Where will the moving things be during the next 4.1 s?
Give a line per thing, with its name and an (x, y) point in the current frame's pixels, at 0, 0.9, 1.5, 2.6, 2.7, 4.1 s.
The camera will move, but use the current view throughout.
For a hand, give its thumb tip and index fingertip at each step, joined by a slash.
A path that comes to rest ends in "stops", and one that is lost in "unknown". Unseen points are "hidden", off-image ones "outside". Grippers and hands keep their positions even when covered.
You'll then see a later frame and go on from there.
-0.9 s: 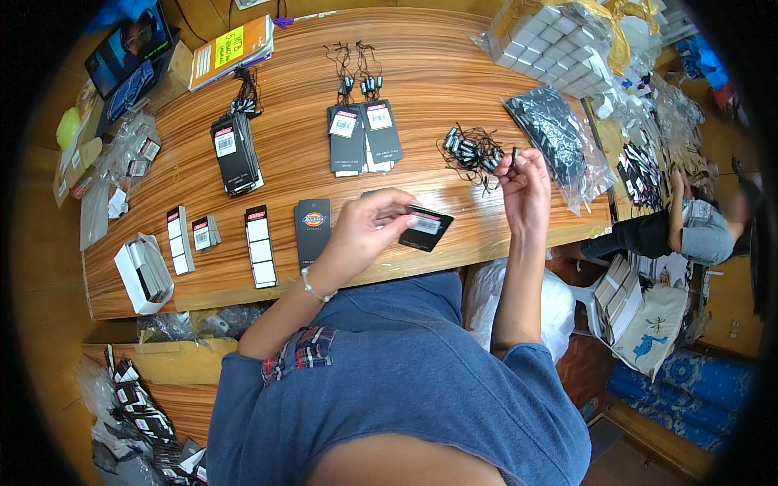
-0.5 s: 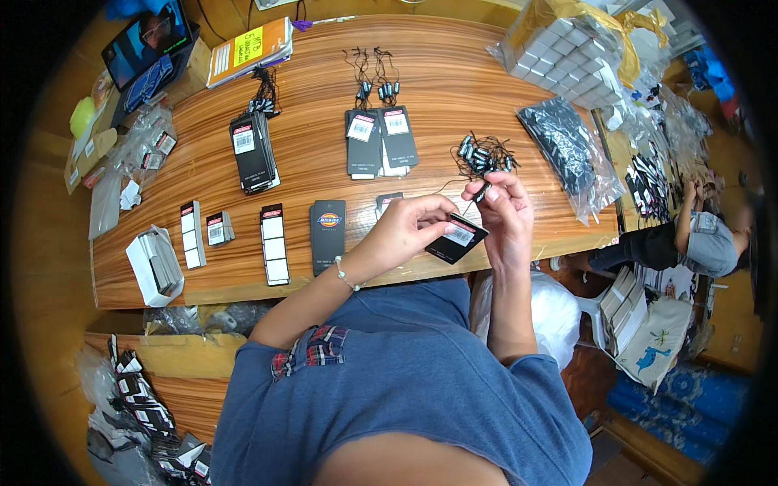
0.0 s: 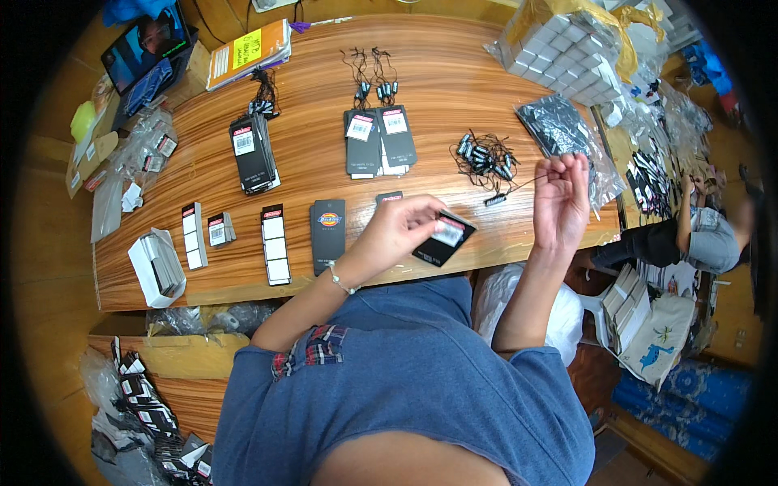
black hang tag set with barcode label: (442, 239) (434, 191) (439, 189) (423, 162) (422, 163) (470, 218)
black string with plastic seal: (497, 199) (458, 213) (442, 219) (457, 205) (457, 204) (501, 201)
left hand: (441, 226)/(444, 214) (432, 182)/(434, 170) (437, 194)/(439, 184) (441, 206)/(454, 200) (440, 204)/(453, 198) (275, 241)/(266, 201)
right hand: (576, 165)/(577, 156) (454, 180)/(457, 180) (456, 179)/(473, 183) (470, 179)/(468, 174) (473, 179)/(471, 173) (520, 181)/(524, 166)

